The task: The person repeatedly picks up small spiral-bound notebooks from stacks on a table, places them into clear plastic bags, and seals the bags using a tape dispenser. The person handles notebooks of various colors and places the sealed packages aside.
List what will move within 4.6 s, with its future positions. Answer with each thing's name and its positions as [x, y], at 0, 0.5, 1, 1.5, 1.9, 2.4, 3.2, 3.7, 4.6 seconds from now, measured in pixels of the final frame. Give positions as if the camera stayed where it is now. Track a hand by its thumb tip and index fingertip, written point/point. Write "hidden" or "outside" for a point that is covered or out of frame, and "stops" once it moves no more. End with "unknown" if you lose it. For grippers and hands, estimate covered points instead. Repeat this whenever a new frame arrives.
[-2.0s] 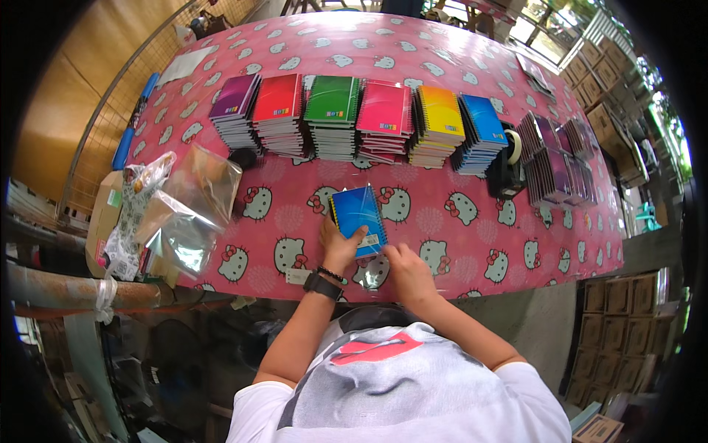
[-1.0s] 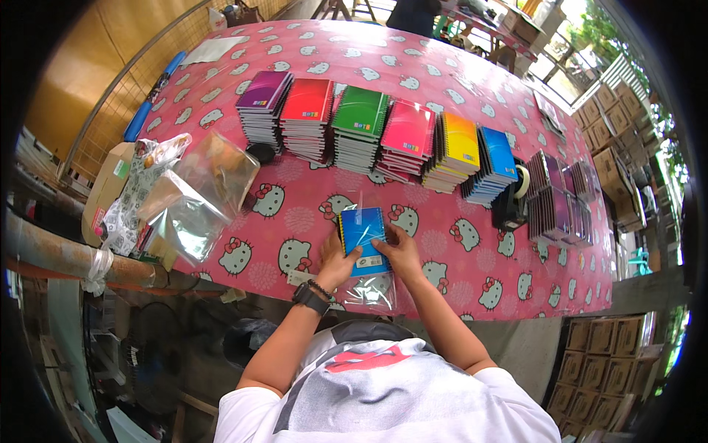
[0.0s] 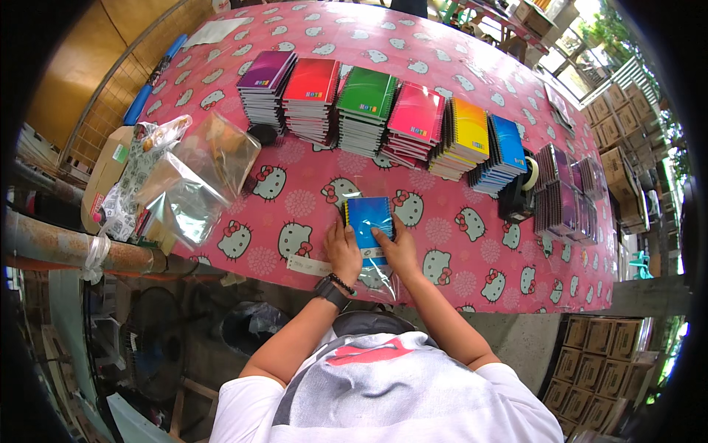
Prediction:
clear plastic wrapping sheet: [371, 244] [363, 238] [345, 234] [367, 237] stops
left hand: [348, 227]/[339, 218] [349, 229]/[339, 218] [309, 235]/[298, 224] [370, 267]/[380, 256] [358, 251]/[352, 221] [353, 242]/[341, 207] [367, 248]/[368, 209] unknown
right hand: [372, 229]/[388, 214] [367, 231]/[379, 203] [365, 229]/[378, 201] [347, 224]/[360, 224] [361, 224]/[369, 228] [377, 258]/[360, 223] [358, 260]/[379, 195] [526, 198]/[538, 196] [363, 225]/[386, 210]

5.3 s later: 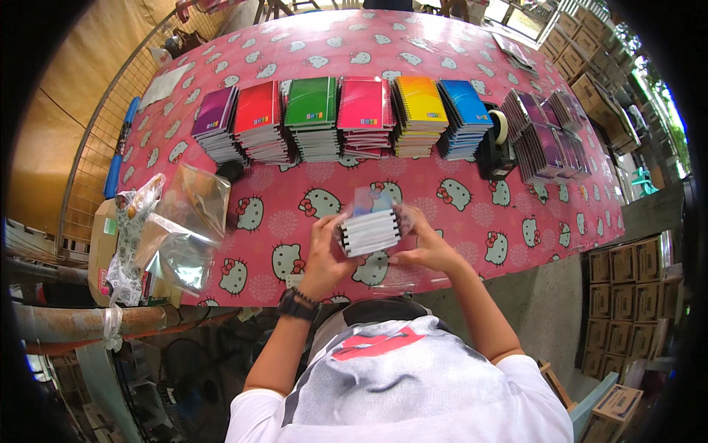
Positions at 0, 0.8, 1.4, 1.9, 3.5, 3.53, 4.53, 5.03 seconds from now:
bundle of small spiral notebooks with blue and purple outer covers: [370, 227] [377, 225] [376, 225] [375, 227] [383, 222] [383, 222] [380, 230] [377, 231]
left hand: [352, 254]/[343, 213] [363, 268]/[349, 229] [349, 259]/[350, 235] [353, 273]/[369, 237] [364, 274]/[387, 230] [365, 272]/[385, 229] [371, 217]/[369, 203] [365, 227]/[365, 205]
right hand: [396, 253]/[395, 204] [423, 239]/[403, 218] [420, 250]/[391, 230] [408, 265]/[380, 246] [402, 223]/[417, 204] [408, 223]/[420, 204] [382, 207]/[379, 193] [383, 232]/[372, 208]

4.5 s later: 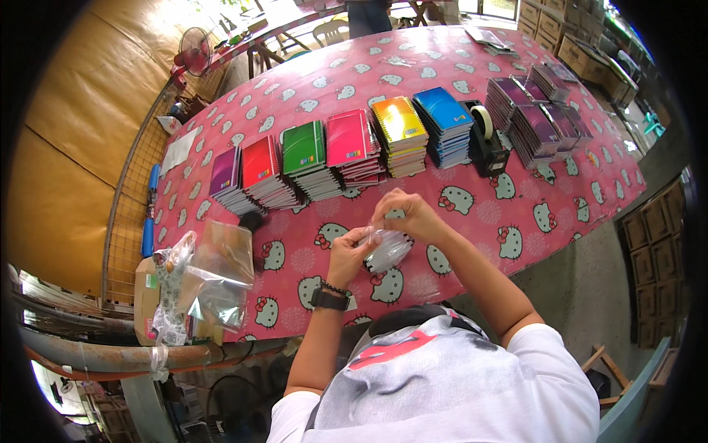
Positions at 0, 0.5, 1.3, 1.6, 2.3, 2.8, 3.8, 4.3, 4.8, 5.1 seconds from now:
bundle of small spiral notebooks with blue and purple outer covers: [386, 249] [383, 251] [382, 253] [381, 254] [383, 248] [385, 246] [418, 220] [436, 229] stops
clear plastic wrapping sheet: [385, 246] [383, 249] [382, 251] [381, 252] [383, 248] [385, 246] [423, 220] [437, 224] stops
left hand: [377, 239]/[375, 226] [372, 249]/[368, 229] [368, 242]/[342, 222] [408, 276]/[388, 247] [407, 279]/[393, 241] [411, 281]/[397, 241] [416, 248]/[382, 190] [432, 236]/[398, 189] [432, 204]/[430, 186] [378, 209]/[379, 196]
right hand: [381, 228]/[376, 216] [388, 250]/[375, 231] [376, 244]/[382, 231] [384, 229]/[385, 224] [494, 142]/[496, 149] [458, 185]/[459, 189] [447, 236]/[444, 225] [452, 220]/[445, 196] [457, 240]/[452, 228] [492, 234]/[480, 222]

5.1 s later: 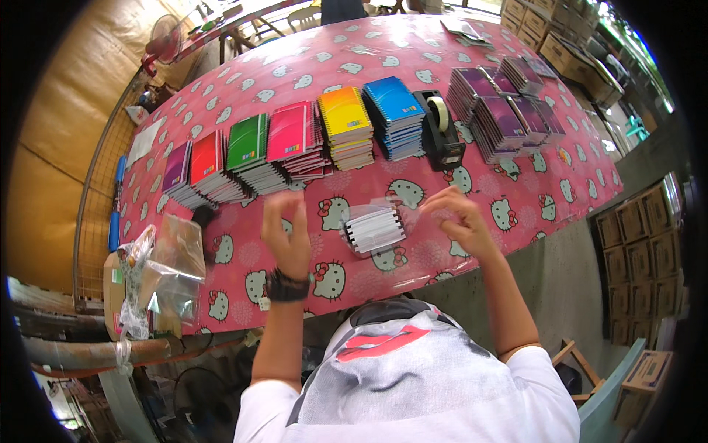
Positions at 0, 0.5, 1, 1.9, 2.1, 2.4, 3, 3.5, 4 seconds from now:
left hand: [310, 207]/[310, 194] [345, 267]/[360, 240] [349, 268]/[372, 238] [360, 273]/[377, 237] [361, 276]/[374, 234] [364, 258]/[361, 223] [365, 222]/[362, 213] [364, 241]/[360, 211] [366, 237]/[361, 225]
right hand: [434, 234]/[419, 221] [414, 256]/[380, 247] [440, 151]/[438, 143] [372, 220]/[386, 216] [383, 226]/[402, 204] [394, 249]/[393, 237] [374, 199]/[371, 193] [382, 247]/[372, 221] [373, 252]/[382, 235]

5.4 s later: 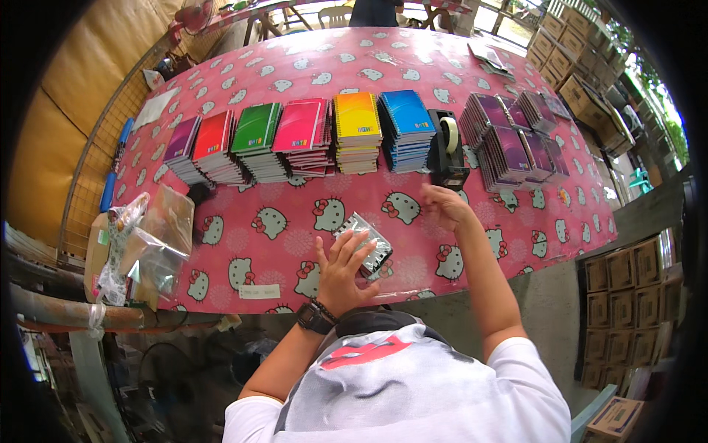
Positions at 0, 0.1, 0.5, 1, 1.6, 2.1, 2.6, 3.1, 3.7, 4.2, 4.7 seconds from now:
bundle of small spiral notebooks with blue and purple outer covers: [365, 245] [364, 246] [368, 246] [368, 253] [510, 115] [521, 104] [523, 109] [496, 99] stops
clear plastic wrapping sheet: [365, 245] [364, 246] [368, 246] [368, 253] [510, 115] [521, 104] [523, 109] [496, 99] stops
clear plastic wrapping sheet: hidden hidden hidden hidden hidden hidden hidden [157, 242] [119, 244] [202, 244] [310, 231]
left hand: [377, 281]/[374, 244] [375, 283]/[372, 246] [381, 277]/[385, 234] [359, 282]/[375, 234] [434, 162]/[405, 117] [333, 221]/[317, 199] [276, 234]/[270, 227] [201, 222]/[192, 220] [111, 244]/[115, 235] [268, 228]/[259, 232] [115, 245]/[115, 258]
right hand: [430, 188]/[427, 195] [394, 198]/[397, 206] [368, 230]/[384, 214] [367, 241]/[377, 240] [487, 145]/[513, 114] [508, 112]/[525, 103] [506, 113]/[511, 101] [329, 222]/[326, 221] [256, 236]/[254, 234] [274, 221]/[277, 224] [395, 222]/[400, 217]

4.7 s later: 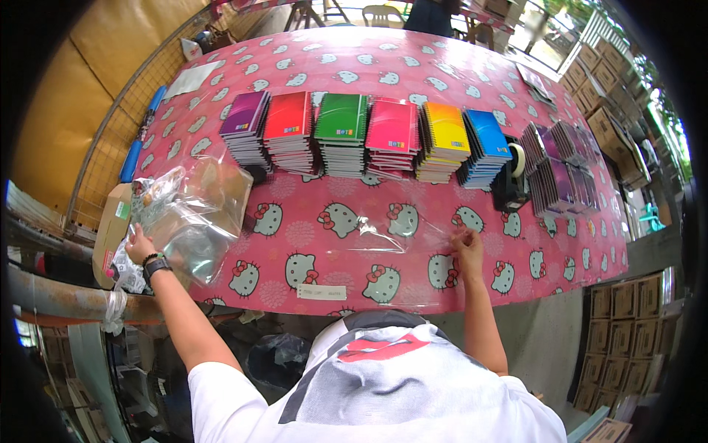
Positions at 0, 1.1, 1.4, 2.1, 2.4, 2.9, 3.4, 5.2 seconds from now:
clear plastic wrapping sheet: [382, 235] [401, 248] [387, 247] [365, 246] [344, 255] stops
purple spiral notebooks: [243, 114] [243, 114] [243, 114] [243, 114] [247, 114] [241, 115] [272, 232] [344, 257]
red spiral notebooks: [288, 115] [288, 115] [288, 115] [288, 115] [288, 115] [288, 115] [288, 115] [351, 250]
green spiral notebooks: [341, 116] [341, 116] [341, 116] [341, 116] [341, 116] [341, 116] [341, 116] [320, 118]
left hand: [138, 224]/[135, 239] [392, 229]/[393, 199] [375, 255]/[368, 247] [380, 257]/[369, 225] [319, 251]/[311, 232] [267, 239]/[252, 221] [263, 232]/[254, 210] [330, 234]/[331, 232]
right hand: [455, 234]/[460, 230] [399, 290]/[405, 230] [404, 274]/[402, 242] [308, 178]/[301, 167] [253, 132]/[256, 129] [251, 125]/[254, 127] [283, 191]/[291, 179] [324, 130]/[317, 119]

